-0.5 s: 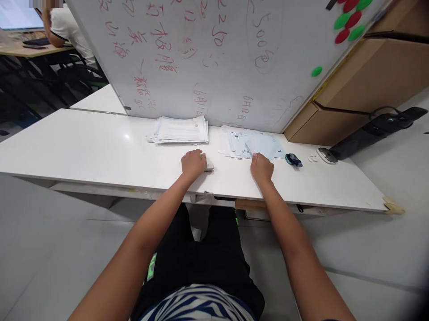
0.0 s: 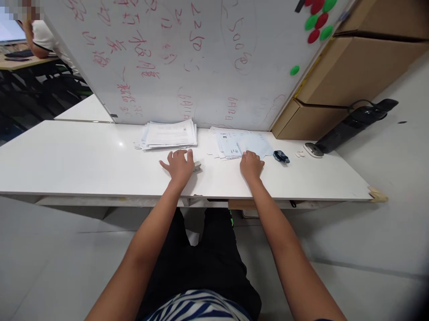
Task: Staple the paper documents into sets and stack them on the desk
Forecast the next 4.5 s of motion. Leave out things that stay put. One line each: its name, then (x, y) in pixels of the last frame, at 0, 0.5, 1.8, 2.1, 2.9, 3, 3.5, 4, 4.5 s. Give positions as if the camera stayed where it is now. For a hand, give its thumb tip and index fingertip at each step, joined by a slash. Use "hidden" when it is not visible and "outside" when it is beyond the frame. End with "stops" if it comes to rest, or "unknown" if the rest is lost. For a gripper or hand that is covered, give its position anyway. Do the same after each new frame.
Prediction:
pale blue paper set with small logo: (253, 144) (258, 143) (257, 139) (258, 140) (254, 136) (254, 135) (227, 137) (230, 140) (231, 132)
left hand: (191, 152)/(189, 153) (237, 154)/(233, 148) (240, 156)/(237, 149) (239, 156)/(237, 149) (240, 154)/(238, 148) (241, 148)/(238, 142) (228, 135)/(222, 135) (226, 143)/(221, 138) (230, 142)/(228, 134)
right hand: (246, 154)/(244, 155) (254, 151)/(249, 155) (241, 146)/(256, 142) (241, 146)/(255, 143) (251, 142)/(252, 141) (251, 140)/(252, 140) (231, 148)/(229, 143) (231, 148)/(228, 146) (230, 150)/(231, 139)

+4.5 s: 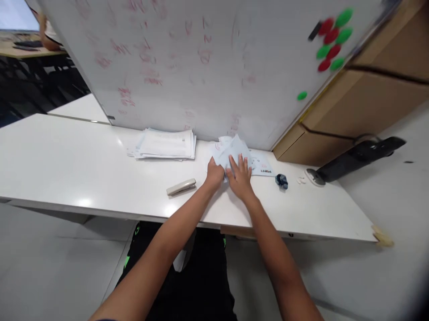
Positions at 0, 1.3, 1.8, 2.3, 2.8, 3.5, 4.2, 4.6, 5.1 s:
beige stapler: (181, 187) (181, 187) (181, 187) hidden hidden (185, 185) (190, 184) stops
pale blue paper set with small logo: (231, 154) (228, 203) (221, 200) (206, 202) (206, 198) (237, 214) (210, 203) stops
left hand: (229, 162)/(227, 153) (210, 235)/(215, 223) (186, 208)/(191, 198) (185, 204)/(187, 195) (185, 199)/(188, 194) (177, 181)/(183, 176) (190, 176)/(191, 168) stops
right hand: (228, 170)/(230, 157) (224, 217)/(246, 211) (235, 202)/(261, 188) (224, 207)/(221, 195) (221, 199)/(220, 191) (247, 224)/(248, 218) (222, 209)/(222, 204) stops

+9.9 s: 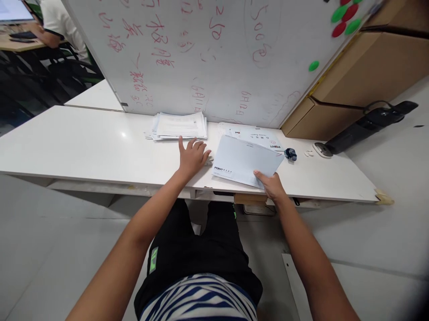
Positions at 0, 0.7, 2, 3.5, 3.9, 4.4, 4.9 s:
pale blue paper set with small logo: (247, 162) (243, 162) (237, 163) (177, 126) stops
left hand: (209, 151)/(209, 147) (222, 152)/(207, 158) (220, 166)/(219, 162) unknown
right hand: (255, 171)/(256, 168) (258, 171)/(256, 168) (251, 176)/(250, 167) (190, 131)/(197, 116) (231, 141)/(238, 133) (244, 148)/(249, 145) (248, 146)/(248, 148)

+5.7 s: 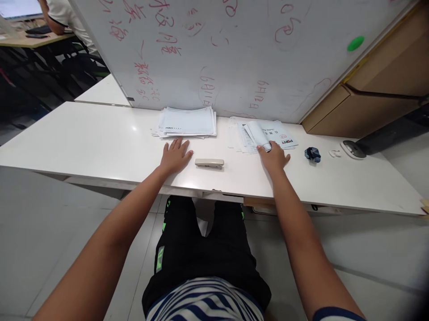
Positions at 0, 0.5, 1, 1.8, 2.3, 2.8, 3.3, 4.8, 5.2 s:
PONY testing report paper set: (269, 135) (267, 135) (265, 158) (246, 187) (246, 188) (280, 191) (341, 225) (248, 209) (244, 213)
blank white paper sheet: hidden hidden hidden hidden hidden (259, 197) (307, 126) (258, 137) (258, 137)
left hand: (191, 152)/(188, 142) (191, 152)/(188, 142) (199, 175)/(200, 162) (224, 199)/(219, 202) (224, 200)/(218, 192) (261, 207)/(256, 195) (270, 126)/(273, 123) (217, 203)/(219, 204) (211, 201)/(212, 206)
right hand: (259, 147)/(268, 143) (264, 145)/(269, 144) (267, 171)/(270, 167) (239, 212)/(242, 200) (237, 213)/(245, 200) (263, 213)/(259, 200) (323, 247)/(321, 231) (271, 219)/(270, 211) (271, 220)/(267, 213)

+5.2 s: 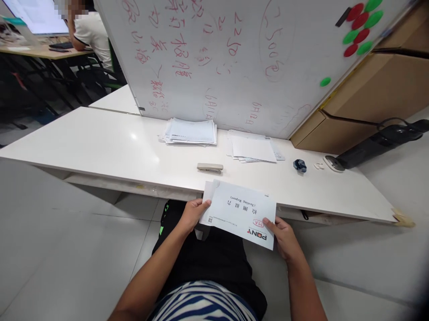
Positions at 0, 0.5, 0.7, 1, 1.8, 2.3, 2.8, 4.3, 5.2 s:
PONY testing report paper set: (240, 212) (243, 186) (233, 177) (229, 174) (246, 180) (233, 177) (233, 177) (254, 187) (258, 203)
left hand: (211, 200)/(211, 206) (215, 193)/(213, 188) (215, 181)/(213, 175) (214, 178)/(213, 178) (216, 152)/(211, 146) (216, 153)/(212, 148) stops
right hand: (264, 218)/(260, 214) (262, 197)/(262, 190) (247, 185)/(247, 178) (240, 180)/(240, 177) (257, 184)/(258, 180) (242, 179)/(242, 175) (242, 179)/(243, 175) (262, 190)/(265, 187) (266, 211)/(269, 205)

